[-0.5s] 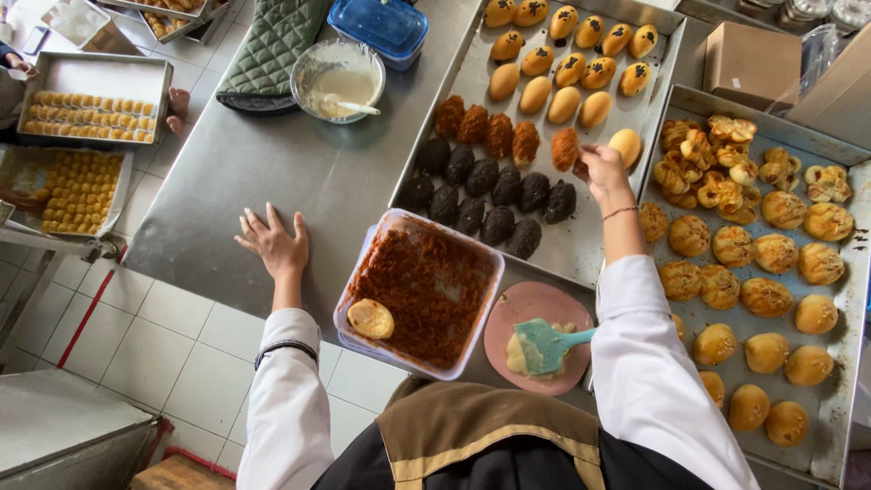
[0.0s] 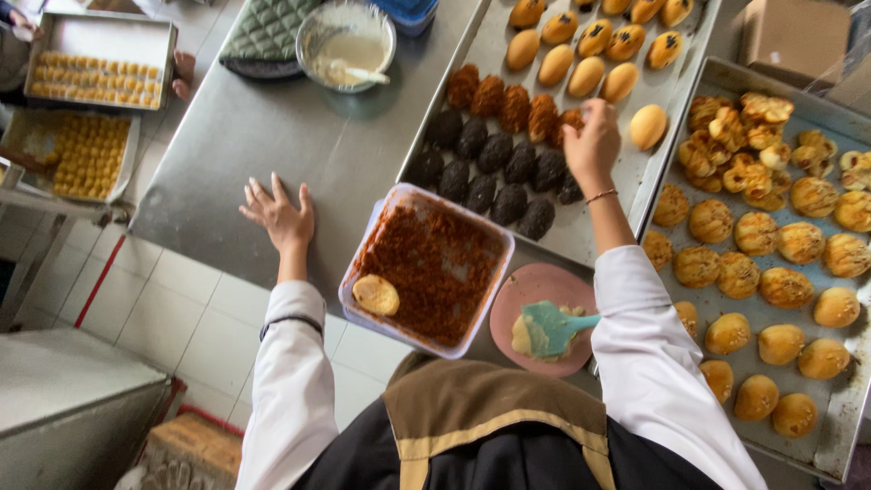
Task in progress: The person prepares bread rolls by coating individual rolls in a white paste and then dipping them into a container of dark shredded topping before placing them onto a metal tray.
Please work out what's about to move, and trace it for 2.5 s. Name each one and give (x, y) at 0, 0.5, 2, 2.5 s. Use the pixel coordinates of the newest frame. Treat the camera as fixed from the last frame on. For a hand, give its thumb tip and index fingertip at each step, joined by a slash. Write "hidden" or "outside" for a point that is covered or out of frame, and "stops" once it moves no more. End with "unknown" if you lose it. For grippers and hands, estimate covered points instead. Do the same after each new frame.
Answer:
bread roll with white paste: (376, 295) (369, 285) (411, 258) (409, 265)
right hand: (560, 127)/(577, 112) (382, 307)/(384, 304) (418, 264)/(424, 263) (407, 292)/(411, 284)

